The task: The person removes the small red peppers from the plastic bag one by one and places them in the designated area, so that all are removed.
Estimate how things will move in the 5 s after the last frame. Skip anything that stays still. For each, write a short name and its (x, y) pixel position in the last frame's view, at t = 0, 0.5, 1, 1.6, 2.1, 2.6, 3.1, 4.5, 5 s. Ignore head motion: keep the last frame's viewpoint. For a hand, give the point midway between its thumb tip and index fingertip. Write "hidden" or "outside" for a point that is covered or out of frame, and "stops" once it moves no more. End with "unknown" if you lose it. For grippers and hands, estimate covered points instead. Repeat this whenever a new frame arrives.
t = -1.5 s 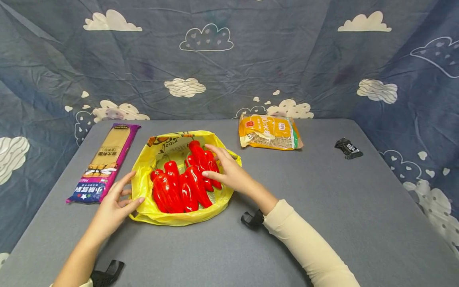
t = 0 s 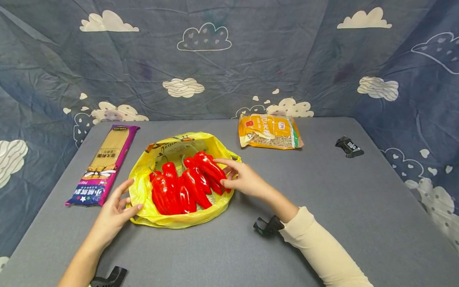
red pepper: (212, 169) (262, 167) (275, 178) (269, 177) (267, 178) stops
red pepper: (196, 188) (196, 188) (196, 188) (196, 188) (196, 188) (196, 188) (196, 188) (199, 179) (253, 166)
right hand: (224, 171) (271, 168) (280, 175) (273, 179) (273, 178) (270, 171) (226, 171) (205, 172) (261, 158)

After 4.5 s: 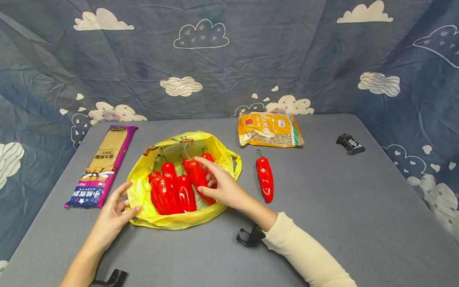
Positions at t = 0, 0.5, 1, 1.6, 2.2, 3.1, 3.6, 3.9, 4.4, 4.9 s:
red pepper: (198, 179) (253, 166) (281, 175) (279, 181) (277, 181) (273, 179) stops
red pepper: (208, 159) (208, 159) (208, 159) (208, 159) (208, 159) (208, 159) (208, 159) (209, 170) (209, 169) (231, 166)
right hand: (204, 173) (260, 158) (287, 164) (285, 168) (285, 168) (250, 158) (218, 169) (216, 172) (216, 172) (243, 173)

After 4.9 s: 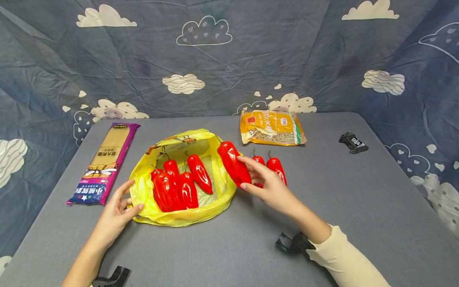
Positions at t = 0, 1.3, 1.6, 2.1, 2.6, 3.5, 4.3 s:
red pepper: (235, 164) (292, 178) (291, 178) (290, 180) (289, 183) stops
red pepper: (199, 173) (199, 173) (199, 173) (199, 173) (199, 173) (202, 172) (288, 166)
right hand: (245, 172) (298, 180) (299, 179) (271, 165) (216, 173) (211, 175) (297, 172)

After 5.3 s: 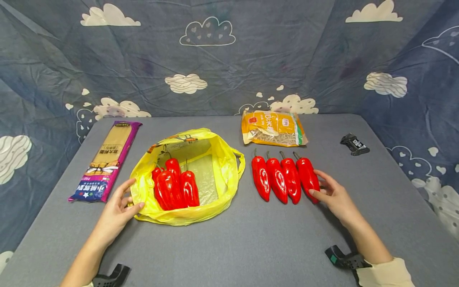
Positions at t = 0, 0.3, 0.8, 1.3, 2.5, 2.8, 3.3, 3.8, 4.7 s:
red pepper: (189, 189) (189, 189) (189, 189) (189, 189) (191, 189) (197, 182) (246, 182) (277, 216) (279, 223)
right hand: (316, 180) (314, 179) (273, 165) (214, 175) (193, 180) (201, 171) (255, 169) (283, 199) (280, 207)

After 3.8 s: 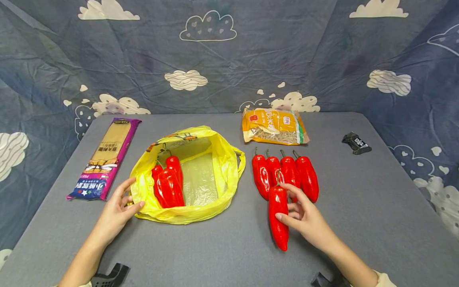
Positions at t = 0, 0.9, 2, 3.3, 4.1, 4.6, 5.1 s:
red pepper: (170, 188) (170, 188) (170, 188) (170, 188) (209, 172) (277, 196) (300, 218)
right hand: (284, 199) (281, 207) (262, 184) (177, 182) (218, 163) (286, 185) (307, 205)

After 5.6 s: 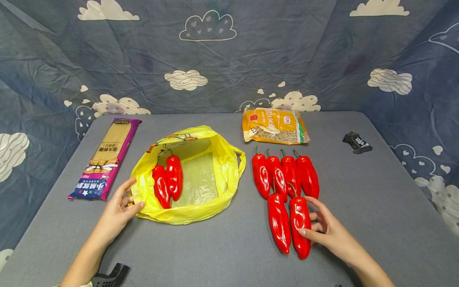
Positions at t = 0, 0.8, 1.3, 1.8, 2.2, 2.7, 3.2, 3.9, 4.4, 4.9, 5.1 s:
red pepper: (301, 226) (296, 227) (300, 235) stops
red pepper: (174, 176) (174, 176) (174, 176) (174, 176) (174, 176) (175, 176) (176, 177) (212, 184) (294, 183) (321, 217) (320, 228)
right hand: (306, 213) (306, 210) (281, 182) (209, 170) (187, 173) (178, 173) (179, 176) (212, 182) (299, 183) (326, 213) (324, 222)

